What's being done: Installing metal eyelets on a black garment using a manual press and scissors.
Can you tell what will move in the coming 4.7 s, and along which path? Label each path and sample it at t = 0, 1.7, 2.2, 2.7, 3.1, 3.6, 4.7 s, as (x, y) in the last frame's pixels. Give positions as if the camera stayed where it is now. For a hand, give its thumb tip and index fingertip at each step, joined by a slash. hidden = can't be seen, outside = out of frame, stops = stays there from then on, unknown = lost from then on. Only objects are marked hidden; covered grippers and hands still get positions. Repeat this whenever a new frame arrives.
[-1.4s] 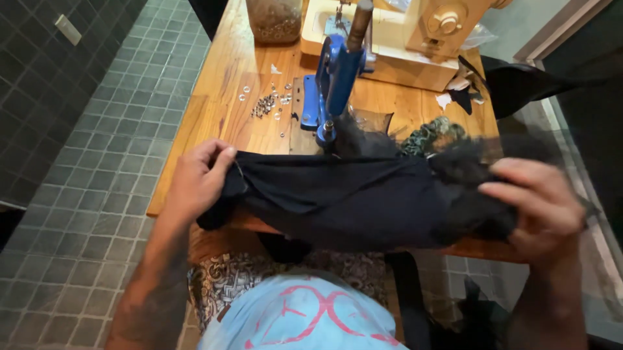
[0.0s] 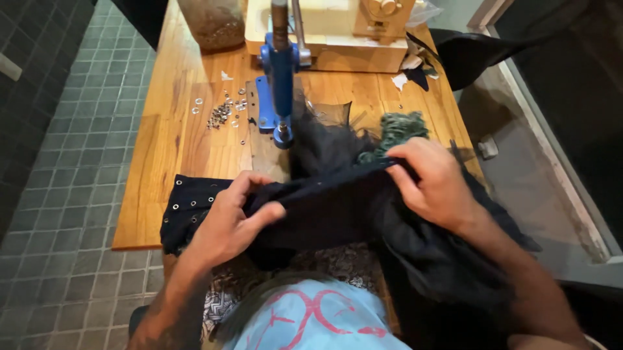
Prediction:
black garment with eyelets and tulle: (341, 206) (281, 162) (272, 256) (104, 286) (137, 230) (198, 217) (213, 216)
left hand: (276, 203)/(270, 186) outside (6, 136)/(25, 160) outside (298, 297)/(315, 284) (351, 263)/(360, 256) (115, 116)/(118, 129)

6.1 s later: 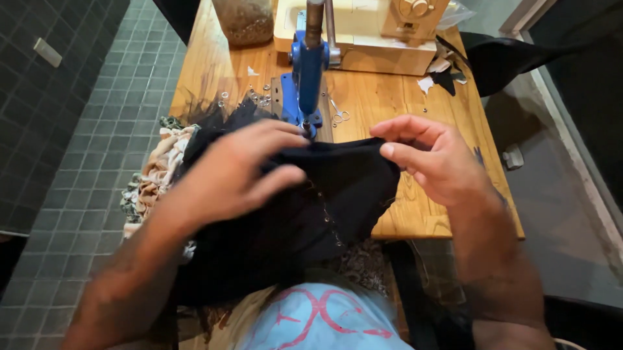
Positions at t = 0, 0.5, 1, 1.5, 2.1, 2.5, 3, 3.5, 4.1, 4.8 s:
black garment with eyelets and tulle: (273, 219) (257, 219) (243, 214) (252, 213) (257, 212) (258, 188) (255, 184) (224, 191) (231, 191) (237, 199)
left hand: (301, 174)/(307, 145) (319, 136)/(318, 147) (303, 127)/(315, 130) (314, 151)/(302, 131) (301, 144)/(291, 117) (243, 100)/(227, 78) (174, 56)/(133, 60) (214, 15)/(199, 4) (276, 46)/(265, 33) (164, 93)/(154, 95)
right hand: (382, 150)/(375, 132) (350, 192)/(350, 161) (306, 191)/(327, 168) (349, 164)/(349, 156) (333, 221)/(338, 178) (348, 218)/(353, 212) (395, 176)/(390, 167) (498, 133)/(503, 132) (305, 191)/(320, 178) (335, 180)/(335, 177)

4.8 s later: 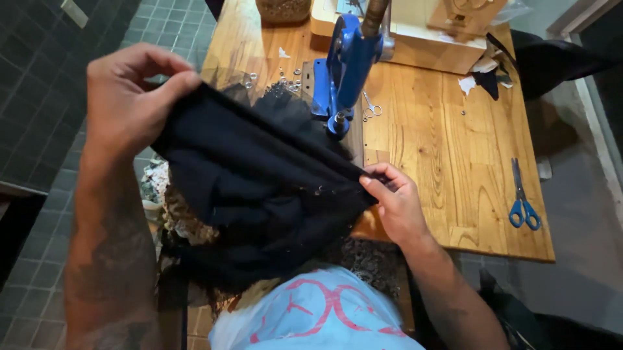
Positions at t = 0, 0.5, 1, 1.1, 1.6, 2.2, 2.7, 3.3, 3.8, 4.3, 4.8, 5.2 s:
black garment with eyelets and tulle: (263, 190) (280, 189) (278, 206) (277, 209) (289, 221) (268, 207) (274, 215) (279, 207) (279, 204) (285, 216) (292, 226) (290, 215)
small metal eyelet: hidden hidden hidden hidden hidden hidden hidden hidden (266, 94) (285, 97) (310, 102) (335, 106)
left hand: (201, 71)/(191, 72) (218, 138)/(224, 132) (233, 206)/(217, 202) (240, 211)/(208, 206) (250, 189)/(256, 181) (187, 142)/(209, 97) (249, 99)/(258, 82) (272, 99)/(273, 88) (263, 97)/(267, 83) (278, 135)/(284, 124) (290, 122)/(293, 96) (338, 107)/(336, 85)
right hand: (363, 180)/(363, 175) (383, 162)/(383, 156) (402, 145)/(400, 140) (397, 147)/(396, 141) (422, 151)/(418, 144) (391, 171)/(389, 167) (365, 136)/(361, 131) (357, 141)/(355, 135) stops

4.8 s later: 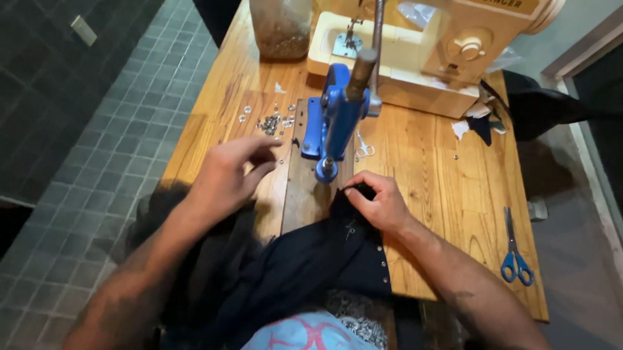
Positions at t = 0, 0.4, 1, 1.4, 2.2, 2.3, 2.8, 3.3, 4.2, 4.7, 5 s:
black garment with eyelets and tulle: (273, 272) (272, 261) (274, 253) (275, 250) (276, 251) (276, 251) (270, 267) (263, 279) (242, 305) (265, 285) (258, 283)
small metal eyelet: (299, 146) (323, 156) (330, 158) (330, 158) (328, 159) (326, 160) hidden hidden hidden hidden hidden
left hand: (276, 168)/(280, 144) (325, 156)/(324, 136) (333, 160)/(329, 134) (332, 162)/(329, 134) (332, 167)/(327, 132) (330, 168)/(326, 131) (330, 255)/(335, 190) (284, 265)/(291, 230) (339, 265)/(334, 199) (309, 212)/(311, 203) (312, 213)/(313, 196)
right hand: (347, 190)/(345, 184) (347, 188)/(344, 184) (345, 189)/(343, 183) (345, 188)/(343, 183) (345, 188)/(342, 182) (345, 189)/(343, 183) (350, 194)/(349, 185) (365, 205)/(367, 193) (340, 224)/(345, 216) (346, 207)/(348, 195) (347, 199)/(348, 190)

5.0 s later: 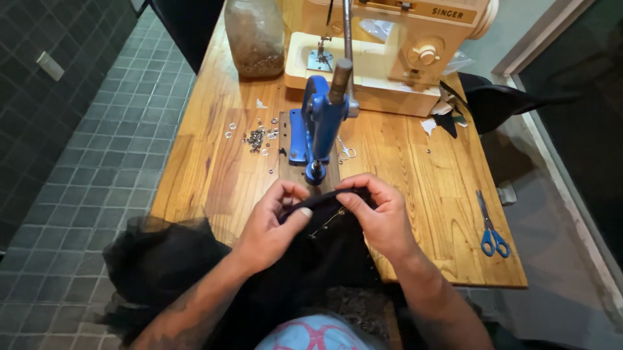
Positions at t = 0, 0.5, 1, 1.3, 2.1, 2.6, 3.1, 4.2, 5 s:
left hand: (310, 211)/(309, 195) (311, 198)/(316, 194) (328, 219)/(328, 205) (313, 200)/(319, 199) (304, 201)/(310, 188) (306, 201)/(312, 191) (308, 203)/(314, 189) (312, 203)/(313, 191) (320, 213)/(320, 211)
right hand: (340, 194)/(339, 186) (338, 198)/(341, 186) (342, 193)/(343, 184) (343, 193)/(342, 185) (350, 193)/(348, 181) (351, 193)/(348, 183) (357, 191)/(350, 184) (350, 202)/(355, 185) (362, 202)/(364, 199)

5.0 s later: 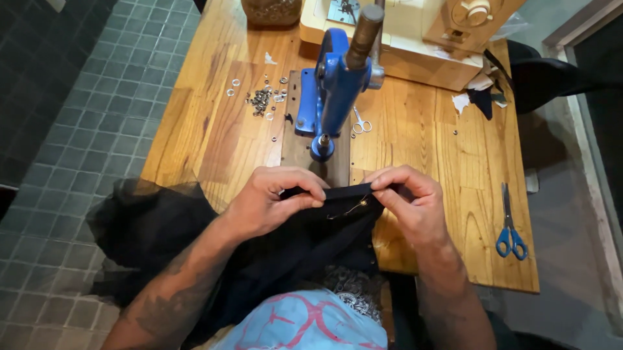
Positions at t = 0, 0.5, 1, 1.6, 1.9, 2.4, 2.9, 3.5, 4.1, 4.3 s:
black garment with eyelets and tulle: (253, 258) (251, 260) (244, 264) (231, 273) (231, 278) (236, 271) (243, 265) (244, 268) (241, 273) (239, 275)
left hand: (322, 201)/(323, 199) (324, 205)/(318, 198) (315, 200)/(315, 193) (293, 225)/(295, 224) (284, 233)/(288, 232) (302, 211)/(299, 205) (309, 205)/(310, 198) (313, 210)/(315, 204) stops
right hand: (372, 190)/(375, 187) (364, 195)/(371, 171) (353, 196)/(363, 168) (381, 239)/(347, 243) (378, 241)/(355, 254) (346, 216)/(367, 202) (370, 203)/(365, 178) (365, 197)/(358, 190) (350, 207)/(357, 188) (347, 207)/(347, 199)

